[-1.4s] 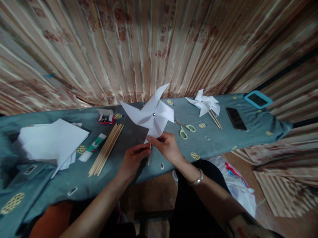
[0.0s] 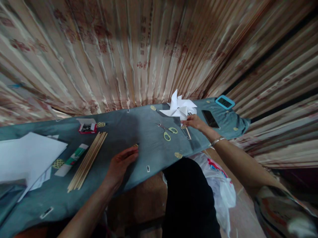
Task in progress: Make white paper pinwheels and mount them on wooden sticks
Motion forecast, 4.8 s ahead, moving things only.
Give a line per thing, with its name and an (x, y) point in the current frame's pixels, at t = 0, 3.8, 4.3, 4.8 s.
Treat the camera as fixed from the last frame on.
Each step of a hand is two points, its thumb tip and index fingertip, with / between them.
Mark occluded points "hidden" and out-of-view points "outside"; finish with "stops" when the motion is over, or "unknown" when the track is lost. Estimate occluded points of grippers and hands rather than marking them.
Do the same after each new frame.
white paper pinwheel on a wooden stick: (179, 109) (168, 117) stops
left hand: (140, 154)/(137, 149) (157, 187)/(159, 180) unknown
right hand: (178, 123)/(183, 125) (67, 151)/(67, 155) (74, 145)/(66, 146) (52, 150)/(52, 153)

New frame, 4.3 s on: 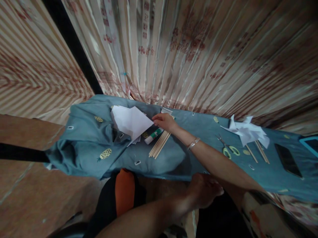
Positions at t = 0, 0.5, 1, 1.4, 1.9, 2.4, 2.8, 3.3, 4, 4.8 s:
square white paper sheet: (138, 123) (136, 123) (135, 123) (140, 121) (140, 116) (137, 116) (138, 117) (143, 115) (140, 115) (139, 116)
right hand: (154, 122)/(150, 121) (147, 120)/(149, 122) (146, 119)/(147, 122) (150, 118)/(153, 121) (148, 117)/(150, 118) (145, 118)/(146, 117) (146, 119)/(149, 120) (154, 117)/(155, 116) (149, 120)/(149, 120) (148, 121)/(146, 122)

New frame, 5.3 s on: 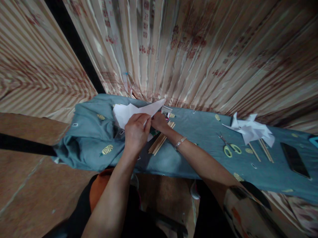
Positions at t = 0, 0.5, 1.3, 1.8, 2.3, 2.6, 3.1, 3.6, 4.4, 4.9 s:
square white paper sheet: (149, 110) (183, 133) (193, 143) (199, 143) (191, 142) (188, 141) stops
left hand: (148, 118)/(150, 117) (185, 147)/(188, 149) (194, 162)/(196, 161) (202, 154)/(201, 155) (200, 167)/(205, 155) (199, 172)/(198, 154) (198, 172)/(195, 153) (197, 173)/(193, 152) unknown
right hand: (147, 121)/(146, 120) (188, 130)/(191, 133) (209, 141)/(207, 137) (212, 155)/(209, 154) (199, 137)/(195, 137) (195, 136)/(192, 135) stops

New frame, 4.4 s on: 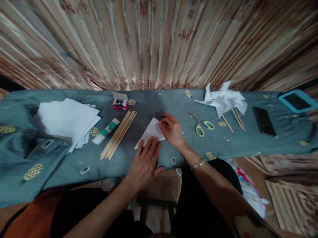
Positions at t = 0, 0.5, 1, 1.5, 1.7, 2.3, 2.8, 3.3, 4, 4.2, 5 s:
square white paper sheet: (153, 132) (153, 131) (154, 131) (156, 132) (156, 133) (162, 128) (163, 129) (163, 129) (159, 129) (159, 128) (162, 131)
right hand: (160, 124)/(158, 124) (161, 124)/(158, 121) (161, 138)/(167, 124) (169, 136)/(172, 123) (175, 134)/(176, 123) (180, 132)/(179, 123) (180, 132)/(179, 123) (185, 130)/(184, 121) (165, 124)/(167, 115) (164, 119)/(161, 114) (170, 123)/(166, 121)

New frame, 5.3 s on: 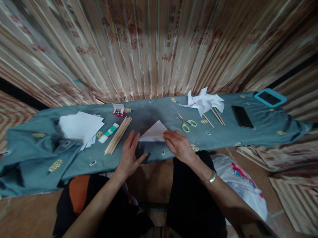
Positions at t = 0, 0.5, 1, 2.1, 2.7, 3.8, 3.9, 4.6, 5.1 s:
square white paper sheet: (156, 134) (160, 138) (157, 143) (160, 142) stops
left hand: (145, 151)/(138, 133) (153, 138)/(152, 132) (148, 147)/(133, 129) (150, 142)/(151, 140) (162, 154)/(164, 142) (165, 160)/(163, 143) stops
right hand: (166, 139)/(161, 138) (175, 150)/(169, 149) (165, 154)/(160, 150) (171, 144)/(169, 143) (171, 143)/(170, 140) (166, 146)/(170, 138) (165, 146)/(169, 138) (165, 146)/(169, 137) (169, 140)/(169, 135)

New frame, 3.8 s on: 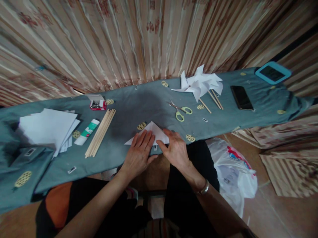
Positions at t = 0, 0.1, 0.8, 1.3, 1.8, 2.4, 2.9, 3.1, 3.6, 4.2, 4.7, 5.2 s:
left hand: (157, 155)/(155, 137) (157, 155)/(155, 137) (157, 154)/(154, 136) (157, 155)/(154, 135) (157, 155)/(154, 135) (157, 154)/(153, 136) (156, 154)/(153, 135) (157, 154)/(153, 136) (135, 157)/(137, 140) (132, 158)/(133, 141) (128, 162)/(124, 144) (139, 149)/(137, 135)
right hand: (158, 140)/(161, 131) (156, 141)/(161, 131) (156, 140)/(161, 130) (161, 133)/(161, 126) (157, 136)/(162, 126) (162, 140)/(169, 127) (165, 145)/(160, 136) (157, 150)/(150, 143) (159, 153)/(150, 144) (164, 155)/(155, 146) (188, 147)/(181, 139) (172, 147)/(172, 139)

